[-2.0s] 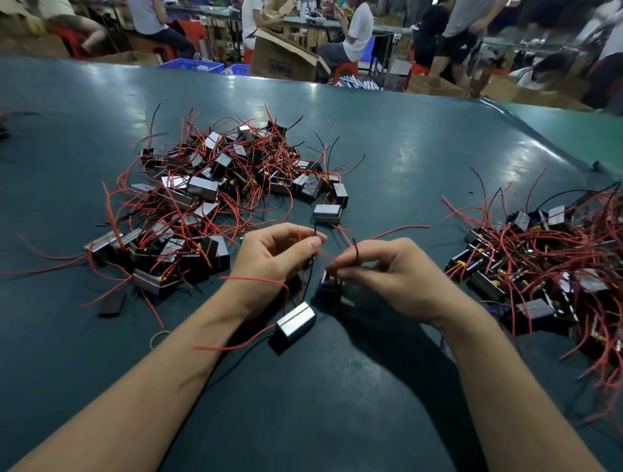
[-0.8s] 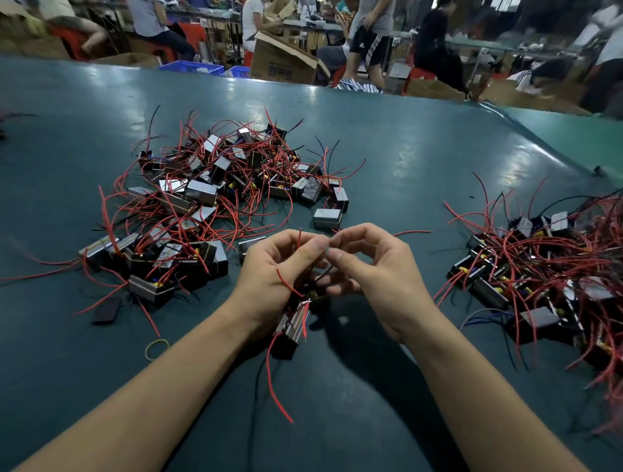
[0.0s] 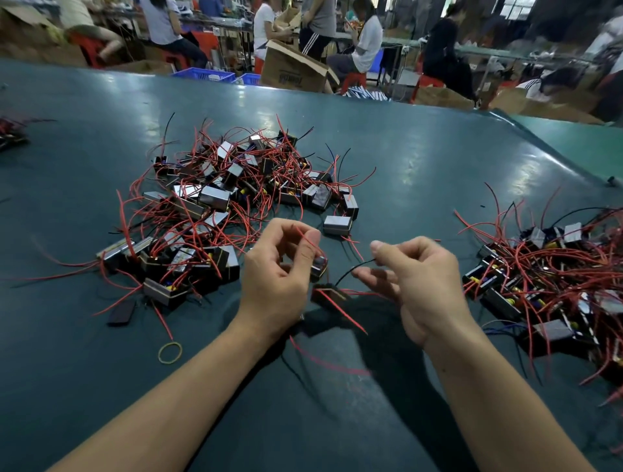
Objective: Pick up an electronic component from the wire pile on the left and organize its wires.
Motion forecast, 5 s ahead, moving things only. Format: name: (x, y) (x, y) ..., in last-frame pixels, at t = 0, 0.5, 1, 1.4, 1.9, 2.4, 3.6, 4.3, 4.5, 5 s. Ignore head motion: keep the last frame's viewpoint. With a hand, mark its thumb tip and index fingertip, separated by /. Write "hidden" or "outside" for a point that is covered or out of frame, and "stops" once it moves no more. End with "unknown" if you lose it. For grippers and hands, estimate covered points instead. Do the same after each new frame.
black and silver component with red wires: (308, 325) (317, 327) (320, 324) (314, 315) (315, 316) (315, 312) (317, 316) (316, 318) (315, 316) (314, 310)
black and silver component with red wires: (328, 296) (323, 310) hidden hidden hidden hidden hidden hidden hidden hidden
left hand: (316, 231)/(315, 238) (336, 247)/(333, 252) (341, 255)/(340, 263) (334, 257)/(330, 264) (337, 258)/(334, 266) (336, 259)/(338, 259) (341, 261)/(334, 266) (339, 265)/(339, 269) (338, 261)/(337, 267) (332, 252)/(329, 258)
right hand: (371, 242)/(393, 255) (336, 270)/(352, 273) (346, 250)/(344, 257) (369, 239)/(371, 248) (358, 250)/(357, 254) (352, 251)/(351, 253) (351, 258)/(356, 256) (353, 266)/(355, 258) (357, 258)/(358, 259) (341, 255)/(345, 257)

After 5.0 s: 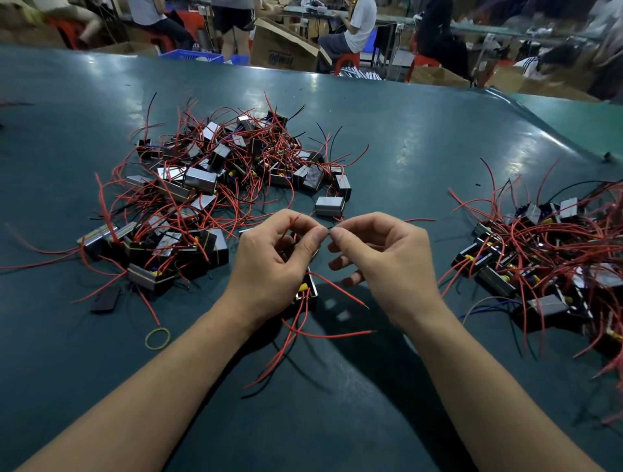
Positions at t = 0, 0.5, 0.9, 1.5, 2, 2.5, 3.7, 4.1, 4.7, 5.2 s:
black and silver component with red wires: hidden hidden hidden hidden hidden hidden hidden (282, 271) (285, 293) (288, 298)
left hand: (322, 230)/(320, 237) (323, 233)/(322, 238) (326, 239)/(325, 242) (333, 247)/(333, 247) (319, 234)/(318, 237) (326, 239)/(327, 244) (333, 242)/(335, 245) (295, 205)/(299, 218) (308, 231)/(318, 228) (322, 233)/(325, 236)
right hand: (331, 233)/(336, 235) (343, 227)/(342, 233) (342, 229)/(338, 226) (343, 251)/(346, 262) (342, 245)/(343, 225) (339, 236)/(339, 260) (344, 238)/(364, 261) (360, 255)/(359, 277) (344, 235)/(336, 237) (333, 231)/(337, 234)

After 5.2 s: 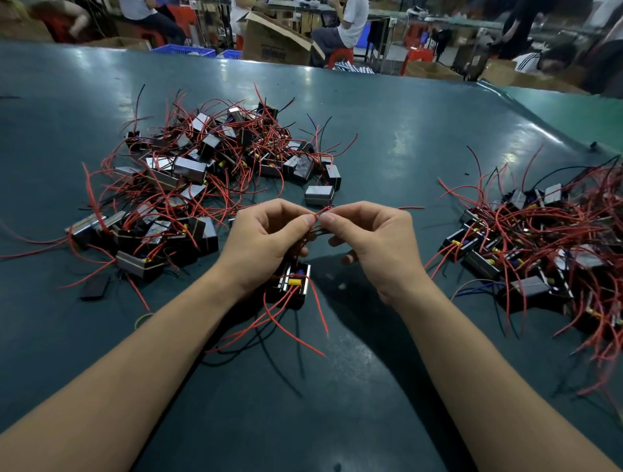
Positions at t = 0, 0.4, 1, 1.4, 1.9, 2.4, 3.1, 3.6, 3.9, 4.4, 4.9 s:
right hand: (321, 216)/(324, 218) (328, 206)/(322, 212) (327, 209)/(321, 217) (329, 215)/(330, 219) (333, 206)/(332, 214) (330, 212)/(328, 214) (328, 206)/(333, 221) (325, 213)/(325, 218) (332, 225)/(337, 233) (323, 211)/(331, 233) (328, 216)/(333, 211)

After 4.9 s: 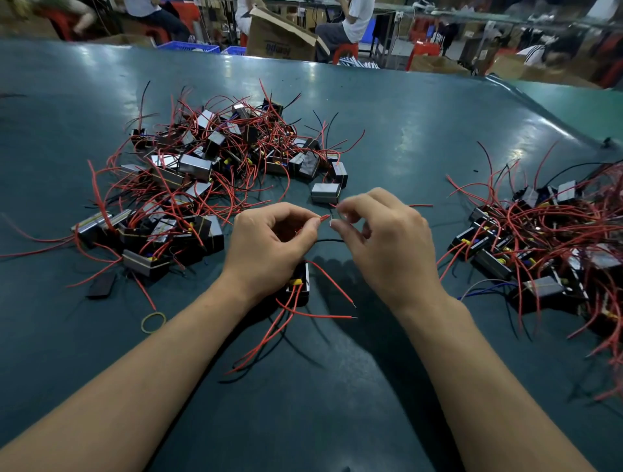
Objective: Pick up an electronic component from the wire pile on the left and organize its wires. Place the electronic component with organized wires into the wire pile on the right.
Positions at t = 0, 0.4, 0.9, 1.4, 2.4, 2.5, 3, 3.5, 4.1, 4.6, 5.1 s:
black and silver component with red wires: (297, 284) (299, 289) (298, 287) (297, 287) (464, 249) stops
open black rectangular casing: hidden hidden hidden hidden (296, 224) (296, 224) (296, 224) (296, 224) (293, 247) (325, 231) (323, 231)
left hand: (316, 220)/(319, 221) (324, 230)/(330, 228) (315, 222)/(320, 224) (318, 224)/(324, 224) (261, 177)/(278, 192) (244, 171)/(266, 187) (241, 171)/(265, 187) (262, 187)/(275, 196) (263, 223)/(276, 204) (217, 198)/(198, 183) (207, 183)/(182, 166)
right hand: (335, 215)/(340, 210) (339, 212)/(348, 234) (330, 211)/(344, 235) (336, 218)/(334, 215) (445, 140)/(382, 158) (391, 154)/(306, 186) (441, 204)/(449, 210) (393, 220)/(405, 182) (290, 256)/(306, 252) (333, 228)/(346, 234) (324, 235)/(328, 242)

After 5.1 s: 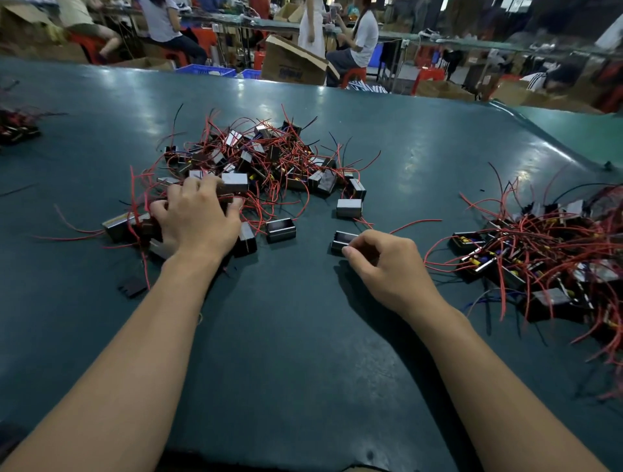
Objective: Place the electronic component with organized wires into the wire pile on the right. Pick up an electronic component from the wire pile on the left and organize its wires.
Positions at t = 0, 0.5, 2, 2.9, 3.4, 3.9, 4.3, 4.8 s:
black and silver component with red wires: hidden (321, 217) (376, 222) (361, 230) (363, 235) (370, 233) (379, 228) (393, 230)
black and silver box component: (234, 182) (234, 182) (276, 182) (365, 196) stops
black and silver component with red wires: hidden hidden hidden hidden (243, 206) (247, 178) (315, 233) (323, 239)
left hand: (236, 197)/(215, 182) (331, 234)/(324, 201) (272, 189)/(274, 170) (260, 212)/(243, 199) (247, 209)/(236, 183) (261, 172)/(240, 143) (316, 218)/(314, 210) (323, 229)/(320, 212)
right hand: (344, 247)/(348, 254) (356, 207)/(338, 225) (383, 201)/(388, 212) (355, 219)/(358, 207) (352, 226)/(350, 210) (362, 221)/(359, 211) (363, 214)/(371, 203) (388, 200)/(393, 201)

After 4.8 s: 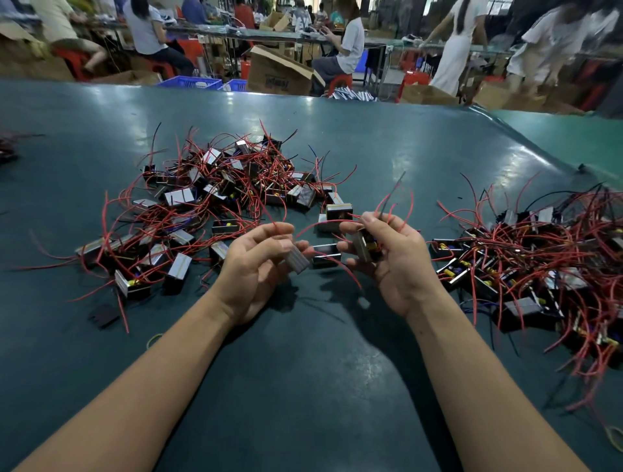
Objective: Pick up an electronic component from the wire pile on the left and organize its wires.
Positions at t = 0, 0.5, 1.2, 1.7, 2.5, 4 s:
black and silver component with red wires: (366, 246) (353, 275) (349, 291) (352, 293) (354, 291) (313, 318)
black and silver component with red wires: (296, 258) (322, 252) (308, 302) (303, 292) (292, 295) (285, 304)
left hand: (295, 248)/(293, 231) (328, 264)/(313, 255) (323, 258)/(326, 266) (309, 247)/(313, 250) (303, 239)/(308, 238) (318, 250)/(322, 242)
right hand: (360, 216)/(365, 218) (329, 226)/(330, 246) (337, 234)/(336, 244) (352, 226)/(346, 233) (349, 235)/(360, 266) (329, 228)/(324, 225)

